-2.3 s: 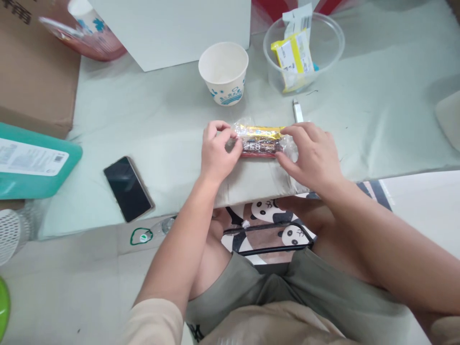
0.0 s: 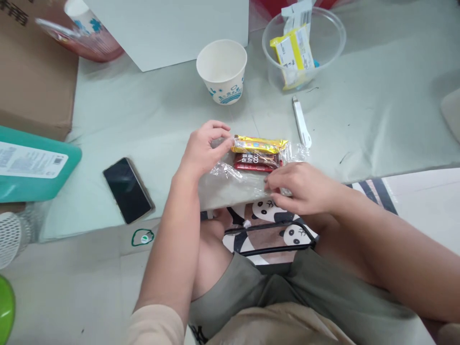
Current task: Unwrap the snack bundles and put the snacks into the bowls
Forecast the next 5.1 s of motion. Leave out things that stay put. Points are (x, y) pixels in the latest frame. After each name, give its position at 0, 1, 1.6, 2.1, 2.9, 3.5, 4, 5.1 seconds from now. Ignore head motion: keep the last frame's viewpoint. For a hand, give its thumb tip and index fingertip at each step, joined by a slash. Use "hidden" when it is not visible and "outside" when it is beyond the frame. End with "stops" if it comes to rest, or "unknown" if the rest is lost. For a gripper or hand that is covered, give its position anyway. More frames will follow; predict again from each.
clear plastic wrap sheet: (257, 159) (247, 159) (247, 153) (247, 157) (249, 162) (248, 162) (249, 159) (249, 169)
bunch of yellow and brown snack bars: (257, 153) (248, 163) (256, 170) (262, 170) (437, 78) (292, 44) (288, 39) (293, 39)
left hand: (230, 142)/(233, 142) (223, 116)/(221, 130) (217, 112)/(219, 126) (213, 117)/(217, 127) (206, 115)/(210, 126) (209, 115)/(212, 126) (211, 115)/(215, 127) (212, 125)/(210, 134)
right hand: (272, 191)/(277, 196) (255, 164)/(242, 151) (267, 166)/(258, 167) (269, 174)/(262, 168) (400, 87)/(407, 74) (289, 33)/outside (285, 62)/(299, 50) (270, 117)/(279, 110)

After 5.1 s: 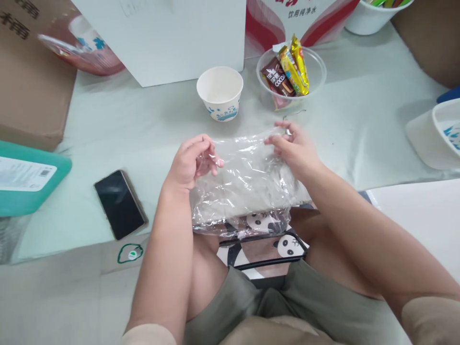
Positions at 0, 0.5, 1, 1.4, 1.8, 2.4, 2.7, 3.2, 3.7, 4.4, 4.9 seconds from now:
clear plastic wrap sheet: (246, 184) (246, 170) (243, 172) (245, 170) (245, 165) (237, 150) (224, 153) (210, 149) (211, 152) (228, 156) (221, 148)
left hand: (212, 143)/(210, 151) (196, 126)/(198, 139) (194, 131)/(198, 139) (206, 130)/(203, 137) (210, 141)/(192, 145) (193, 126)/(182, 138) (178, 124)/(169, 139) (150, 130)/(149, 142) (160, 135)/(152, 142) (195, 141)/(189, 136) (240, 157)/(247, 164)
right hand: (265, 137)/(273, 130) (286, 123)/(293, 136) (286, 128)/(290, 137) (284, 132)/(290, 141) (280, 134)/(290, 143) (288, 139)/(297, 123) (265, 180)/(261, 179) (272, 179)/(272, 180) (268, 167)/(265, 169) (269, 159)/(268, 162) (260, 162)/(263, 148)

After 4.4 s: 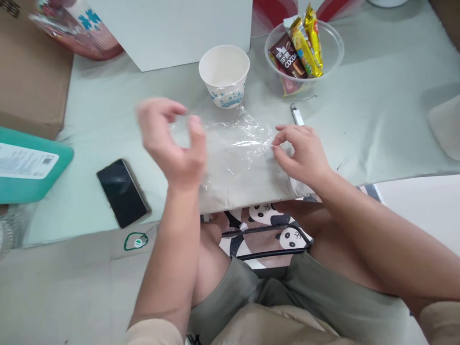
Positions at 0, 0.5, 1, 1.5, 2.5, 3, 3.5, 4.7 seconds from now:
clear plastic wrap sheet: (231, 144) (224, 135) (223, 127) (225, 132) (220, 133) (226, 132) (226, 132) (233, 132)
left hand: (197, 124)/(190, 119) (244, 144)/(252, 152) (231, 142)/(237, 146) (225, 137)/(230, 139) (247, 160)/(250, 163) (250, 162)/(250, 165) (246, 161)/(247, 164) (252, 144)/(251, 152)
right hand: (275, 148)/(274, 150) (266, 150)/(269, 135) (266, 145)/(274, 155) (268, 152)/(268, 155) (253, 164)/(251, 150) (260, 163)/(264, 161) (262, 161)/(260, 148) (265, 162)/(267, 158)

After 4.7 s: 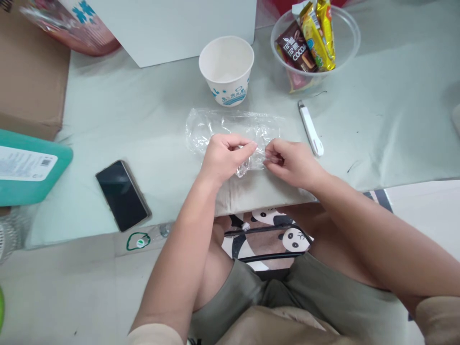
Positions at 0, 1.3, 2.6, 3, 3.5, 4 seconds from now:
clear plastic wrap sheet: (236, 132) (274, 121) (253, 140) (249, 153) (247, 153) (245, 153)
left hand: (256, 146)/(255, 154) (228, 140)/(231, 147) (205, 174)/(195, 156) (205, 182)/(203, 169) (210, 162)/(203, 163) (197, 146)/(193, 143)
right hand: (270, 164)/(272, 160) (326, 110)/(337, 112) (311, 109)/(317, 107) (297, 122)/(299, 117) (290, 130)/(290, 120) (293, 130)/(289, 120)

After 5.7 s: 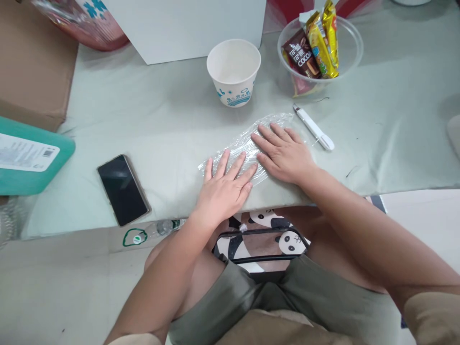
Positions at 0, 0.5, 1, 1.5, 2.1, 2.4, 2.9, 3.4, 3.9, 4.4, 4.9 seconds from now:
clear plastic wrap sheet: (252, 149) (249, 174) (252, 150) (255, 154) (248, 147) (255, 158) (255, 168) (256, 146) (255, 144) (256, 155) (256, 166)
left hand: (248, 183)/(257, 165) (238, 161)/(233, 148) (234, 160)/(234, 144) (237, 149)/(222, 136) (227, 151)/(224, 149) (228, 152)/(229, 158) (232, 150)/(231, 150) (244, 155)/(235, 139) (236, 148)/(236, 142) (231, 142)/(229, 141) (245, 148)/(236, 118)
right hand: (257, 154)/(251, 135) (264, 160)/(250, 143) (286, 136)/(280, 121) (275, 138)/(287, 109) (267, 151)/(268, 148) (273, 144)/(275, 150) (269, 141)/(273, 152) (268, 144)/(275, 129) (266, 148)/(269, 144) (278, 141)/(275, 156) (254, 185)/(257, 184)

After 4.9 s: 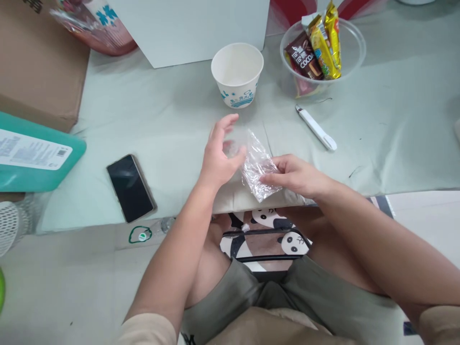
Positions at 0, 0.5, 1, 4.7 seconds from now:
clear plastic wrap sheet: (259, 166) (258, 155) (257, 156) (179, 57)
left hand: (248, 148)/(239, 119) (256, 167)/(265, 147) (256, 153)/(249, 145) (156, 125)/(152, 126)
right hand: (256, 184)/(259, 183) (260, 168)/(256, 154) (259, 151)/(264, 152) (255, 132)/(238, 113)

